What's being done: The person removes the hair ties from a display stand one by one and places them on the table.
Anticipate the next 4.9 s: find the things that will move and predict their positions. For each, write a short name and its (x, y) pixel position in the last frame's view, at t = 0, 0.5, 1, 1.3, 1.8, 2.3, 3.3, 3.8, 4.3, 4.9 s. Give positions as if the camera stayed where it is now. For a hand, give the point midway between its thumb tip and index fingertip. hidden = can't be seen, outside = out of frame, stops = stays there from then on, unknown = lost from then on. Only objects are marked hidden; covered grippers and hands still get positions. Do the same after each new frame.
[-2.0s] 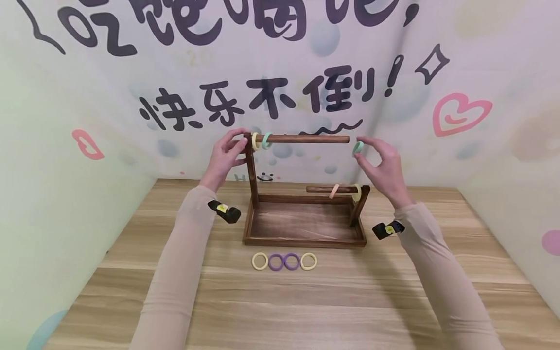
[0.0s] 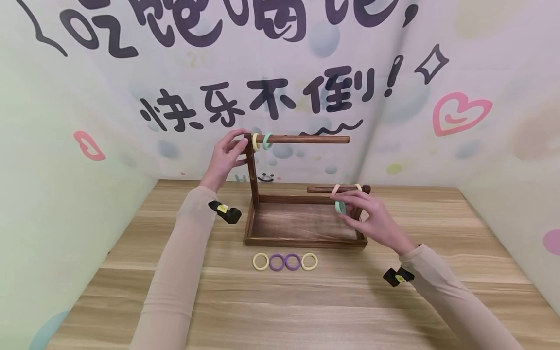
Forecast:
mint green hair tie: (340, 207) (340, 224) (336, 239) (330, 249) (329, 259) stops
right hand: (336, 208) (336, 225) (332, 241) (327, 250) (323, 260) (322, 261) (316, 240) (304, 228) (293, 205) (285, 170)

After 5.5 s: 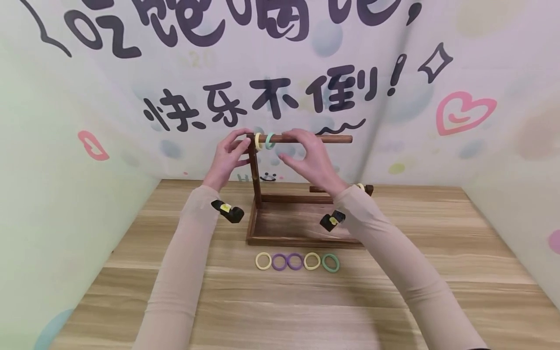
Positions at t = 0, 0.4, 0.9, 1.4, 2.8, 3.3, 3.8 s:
mint green hair tie: (269, 140) (269, 140) (270, 139) (271, 138) (289, 134) (301, 135) (312, 136)
right hand: (279, 145) (273, 138) (268, 137) (269, 138) (287, 135) (299, 136) (310, 136)

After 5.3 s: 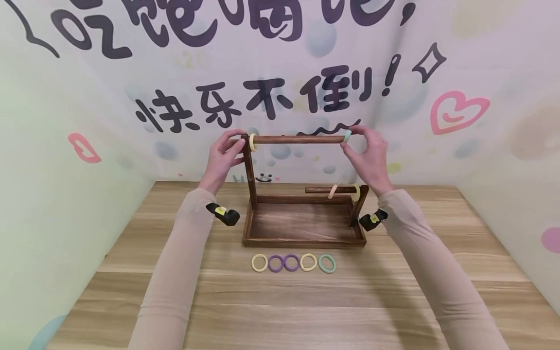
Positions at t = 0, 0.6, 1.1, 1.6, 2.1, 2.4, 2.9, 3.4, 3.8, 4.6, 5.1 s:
mint green hair tie: (347, 137) (357, 139) (358, 150) (360, 165) (359, 179) (359, 187) (359, 205) (353, 221) (351, 235) (347, 254) (344, 260)
right hand: (345, 136) (355, 138) (354, 149) (356, 166) (355, 181) (356, 189) (355, 206) (350, 224) (347, 237) (344, 255) (341, 260)

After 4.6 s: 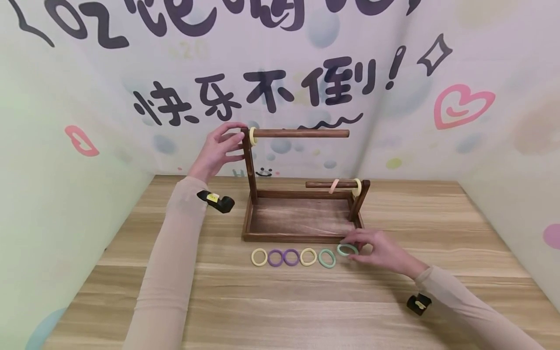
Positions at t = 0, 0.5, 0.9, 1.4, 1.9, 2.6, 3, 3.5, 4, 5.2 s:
right hand: (345, 251) (341, 257) (340, 257) (337, 250) (329, 239) (323, 214) (312, 197) (308, 175) (304, 157) (270, 131)

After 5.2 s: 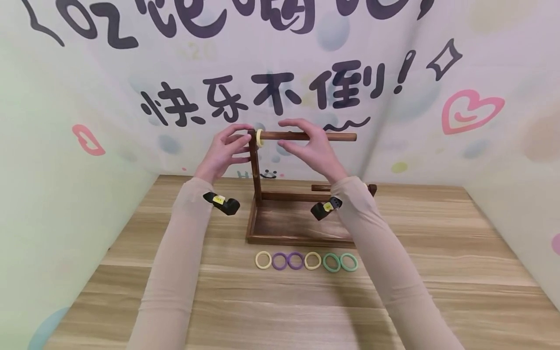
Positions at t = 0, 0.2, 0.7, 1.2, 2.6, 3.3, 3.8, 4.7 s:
pale yellow hair tie: (259, 138) (259, 138) (259, 138) (259, 138) (272, 133) (290, 131) (304, 132) (328, 132)
right hand: (277, 133) (269, 134) (259, 136) (258, 134) (269, 132) (287, 133) (301, 133) (325, 133)

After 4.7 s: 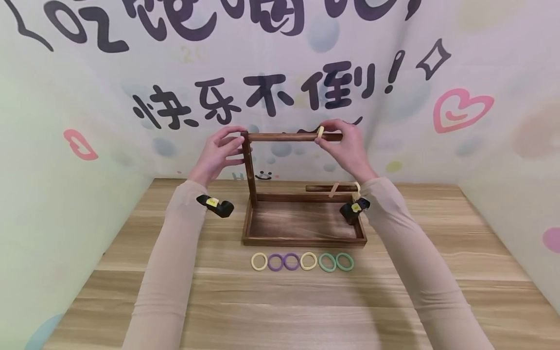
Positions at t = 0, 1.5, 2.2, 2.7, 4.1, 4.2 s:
pale yellow hair tie: (320, 132) (357, 141) (365, 157) (372, 173) (379, 204) (378, 211)
right hand: (318, 133) (355, 141) (364, 157) (371, 172) (380, 207) (378, 212)

